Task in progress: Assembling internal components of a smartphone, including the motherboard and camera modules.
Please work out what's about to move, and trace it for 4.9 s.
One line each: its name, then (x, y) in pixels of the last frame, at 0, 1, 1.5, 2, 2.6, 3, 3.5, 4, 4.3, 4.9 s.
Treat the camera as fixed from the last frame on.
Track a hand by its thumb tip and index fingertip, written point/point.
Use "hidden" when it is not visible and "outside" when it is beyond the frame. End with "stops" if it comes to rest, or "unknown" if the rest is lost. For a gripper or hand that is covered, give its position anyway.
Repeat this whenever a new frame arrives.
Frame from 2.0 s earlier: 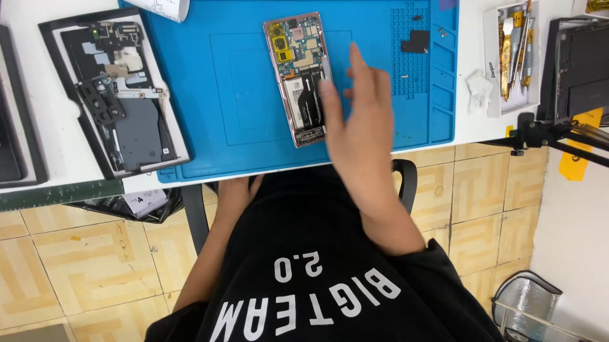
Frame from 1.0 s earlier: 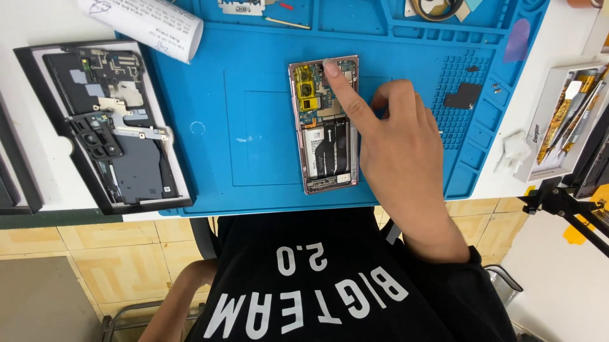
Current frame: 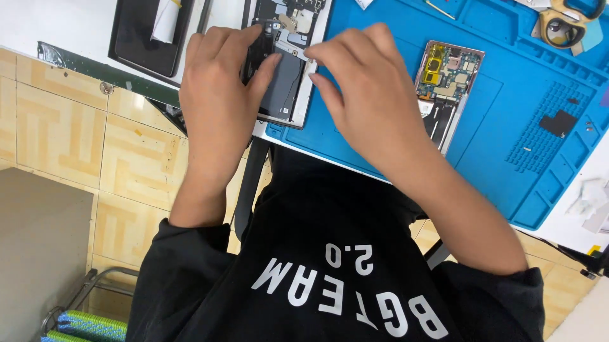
opened pink smartphone: (443, 98) (443, 98) (443, 98) (443, 98) (435, 102) (434, 111) (423, 118) stops
small black speaker module: (310, 4) outside outside (424, 148) (488, 145) (491, 144) (493, 142) (479, 116) (470, 110) (470, 110)
left hand: (275, 52)/(256, 29) (251, 48)/(237, 28) (254, 48)/(239, 27) (369, 134)/(365, 88) (473, 145)/(480, 86) (448, 146)/(479, 92) (450, 108)/(460, 48) (439, 73)/(456, 49) (466, 107)/(482, 58) (441, 145)/(454, 104)

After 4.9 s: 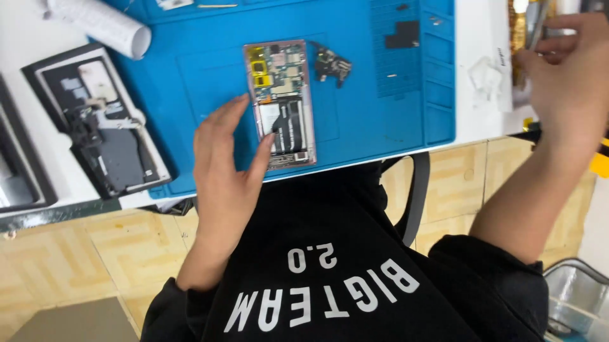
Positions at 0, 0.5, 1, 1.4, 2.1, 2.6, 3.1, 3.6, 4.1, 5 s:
metal tweezers with orange taped end: (512, 63) (501, 81) (335, 33) (323, 33) (324, 34) (324, 40) (325, 47) (327, 63) (334, 70) (318, 103)
yellow protective tape strip: (259, 67) (259, 67) (259, 67) (259, 67) (254, 64) (255, 67) (255, 71) (257, 82) (258, 88) (261, 78)
left hand: (271, 138)/(247, 101) (253, 118)/(245, 90) (270, 118)/(254, 87) (267, 117)/(250, 89) (267, 119)/(250, 89) (268, 120)/(250, 89) (269, 121)/(251, 90) (269, 121)/(251, 90) (268, 123)/(250, 95) (252, 79)/(253, 67)
right hand: (529, 55)/(555, 26) (522, 77)/(504, 84) (276, 16)/(279, 24) (260, 18)/(266, 27) (261, 21)/(266, 28) (264, 27)/(266, 31) (263, 38)/(263, 46) (266, 62)/(267, 65) (273, 74)/(272, 74) (288, 75)/(282, 58)

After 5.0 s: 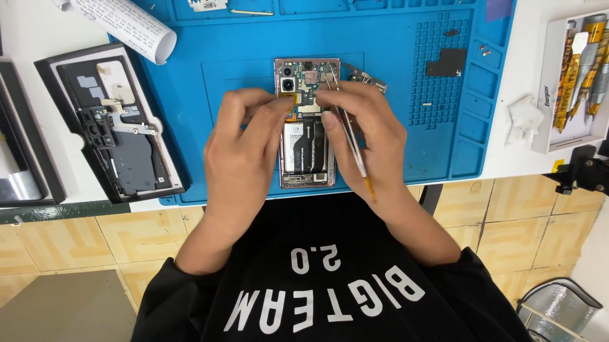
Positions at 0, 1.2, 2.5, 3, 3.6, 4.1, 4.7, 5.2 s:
small black speaker module: (365, 81) (365, 81) (370, 84) (372, 97) (371, 97) (334, 159) (324, 77) (322, 83)
metal tweezers with orange taped end: (351, 135) (330, 151) (577, 102) stops
yellow protective tape strip: (290, 99) (267, 138) hidden hidden hidden hidden hidden hidden
left hand: (286, 109)/(289, 99) (257, 151)/(256, 148) (145, 195)/(145, 193) (201, 225)/(200, 229) (301, 190)/(278, 152) (308, 175)/(286, 137) (222, 82)/(220, 58) (239, 76)/(245, 51)
right hand: (328, 115)/(323, 94) (318, 122)/(333, 86) (371, 112)/(376, 87) (361, 112)/(356, 80) (373, 113)/(362, 96) (339, 199)/(325, 172) (326, 88)/(309, 69) (313, 83)/(296, 65)

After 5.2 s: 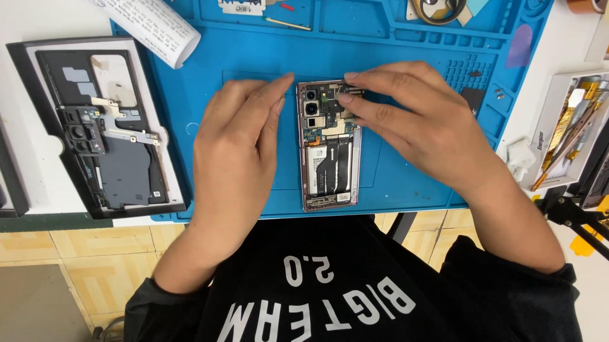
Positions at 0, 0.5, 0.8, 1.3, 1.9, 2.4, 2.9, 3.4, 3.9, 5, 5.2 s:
opened pink smartphone: (329, 145) (329, 145) (329, 145) (329, 145) (329, 145) (329, 145) (329, 145) (329, 145) (329, 145) (321, 135) (321, 133)
small black speaker module: (341, 103) (341, 101) (330, 99) (331, 98) (334, 102) (333, 103) (333, 100) (335, 90) (343, 82) (324, 87) (323, 86)
left hand: (278, 103)/(290, 77) (329, 142)/(301, 89) (327, 144)/(299, 96) (325, 145)/(292, 99) (324, 146)/(294, 96) (325, 151)/(298, 94) (327, 152)/(296, 91) (319, 149)/(293, 81) (318, 148)/(301, 79) (313, 143)/(292, 82) (313, 144)/(292, 82)
right hand: (352, 116)/(343, 98) (349, 106)/(342, 94) (358, 102)/(342, 93) (362, 98)/(350, 91) (352, 107)/(342, 92) (346, 105)/(338, 92) (342, 107)/(333, 92) (346, 108)/(341, 87) (353, 106)/(351, 88) (345, 97)/(330, 89) (343, 95)/(334, 90)

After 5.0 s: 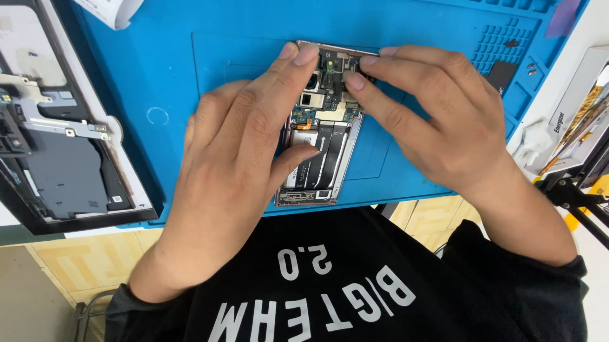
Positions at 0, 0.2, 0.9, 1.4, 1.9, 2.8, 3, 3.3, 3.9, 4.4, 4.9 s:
small black speaker module: (346, 74) (346, 72) (367, 60) (398, 280) outside (6, 336) outside outside (395, 143) (365, 77) (368, 78)
left hand: (320, 141)/(302, 67) (319, 142)/(300, 66) (308, 145)/(283, 74) (391, 318)/(413, 338) outside outside outside outside (349, 212)/(313, 143) (354, 145)/(294, 56) (345, 146)/(339, 118)
right hand: (367, 84)/(349, 74) (365, 82)/(353, 74) (409, 58)/(400, 64) (437, 279)/(410, 257) outside outside outside outside (402, 188)/(415, 155) (374, 107)/(387, 74) (376, 90)/(387, 65)

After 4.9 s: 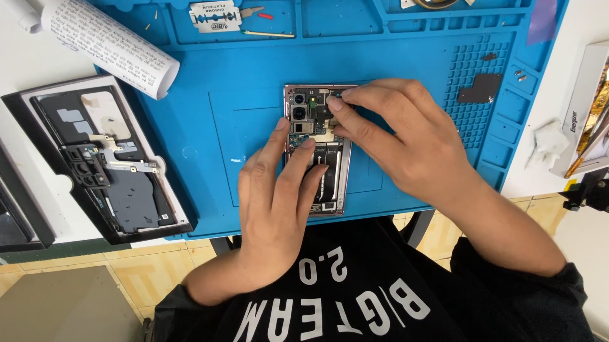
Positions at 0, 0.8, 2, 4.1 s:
left hand: (323, 164)/(309, 142) (301, 163)/(322, 132) (299, 161)/(324, 130) (320, 129)/(293, 110)
right hand: (337, 117)/(335, 99) (337, 122)/(333, 101) (406, 117)/(367, 97) (306, 204)/(386, 178)

